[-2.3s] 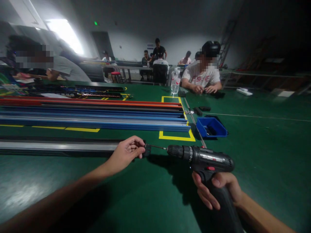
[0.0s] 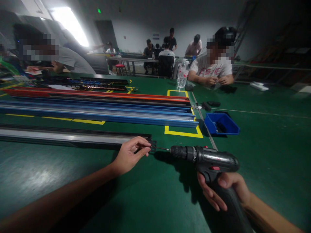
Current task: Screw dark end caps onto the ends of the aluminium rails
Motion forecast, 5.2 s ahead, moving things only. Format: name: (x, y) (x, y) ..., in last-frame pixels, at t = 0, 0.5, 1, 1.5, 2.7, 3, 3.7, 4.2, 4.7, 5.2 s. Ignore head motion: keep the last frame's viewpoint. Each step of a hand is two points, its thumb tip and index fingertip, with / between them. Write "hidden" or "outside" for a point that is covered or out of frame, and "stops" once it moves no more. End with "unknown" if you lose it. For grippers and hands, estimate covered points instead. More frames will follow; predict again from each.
left hand: (149, 149)/(149, 147) (150, 149)/(149, 146) (151, 156)/(152, 155) (149, 155)/(147, 150) (146, 150)/(150, 148) (147, 150)/(150, 148) (147, 153)/(149, 152) (148, 155)/(150, 148) (143, 150)/(147, 142) (146, 152)/(149, 145)

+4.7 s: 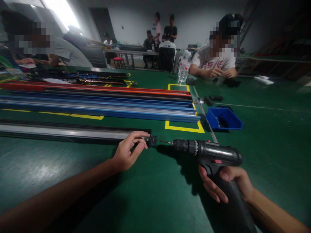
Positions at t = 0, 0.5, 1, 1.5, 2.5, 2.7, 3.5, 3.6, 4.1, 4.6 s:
black cordless drill: (217, 160) (217, 160) (222, 153) (220, 157) (218, 160) (218, 161) (222, 151) (223, 149) (223, 147) (220, 151)
aluminium rail with dark end cap: (77, 133) (77, 133) (77, 133) (77, 133) (77, 133) (77, 133) (78, 131) (79, 132) (86, 138) (87, 142)
left hand: (143, 145)/(147, 137) (146, 147)/(149, 140) (162, 149)/(163, 144) (151, 145)/(152, 144) (149, 143)/(149, 143) (150, 144)/(149, 143) (152, 144)/(153, 126) (155, 146)/(155, 128) (157, 150)/(154, 138) (153, 160)/(154, 145)
right hand: (222, 175)/(204, 174) (223, 176)/(204, 175) (226, 163)/(211, 160) (226, 173)/(208, 172) (224, 177)/(206, 176) (224, 178)/(206, 177) (228, 165)/(211, 163) (228, 163)/(211, 161) (227, 161)/(210, 158) (224, 164)/(207, 161)

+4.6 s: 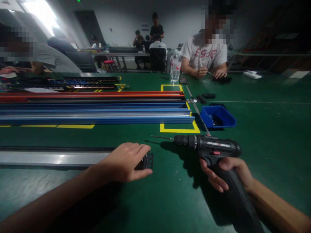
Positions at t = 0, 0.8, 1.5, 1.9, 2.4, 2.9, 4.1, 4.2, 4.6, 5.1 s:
black cordless drill: (217, 152) (212, 155) (213, 154) (213, 154) (211, 154) stops
left hand: (149, 169)/(149, 152) (150, 164)/(146, 151) stops
right hand: (221, 166)/(205, 165) (219, 171)/(202, 171) (220, 169)/(206, 171) (221, 170)/(206, 172) (220, 170)/(206, 173) (217, 169)/(204, 175) (213, 165)/(206, 173) stops

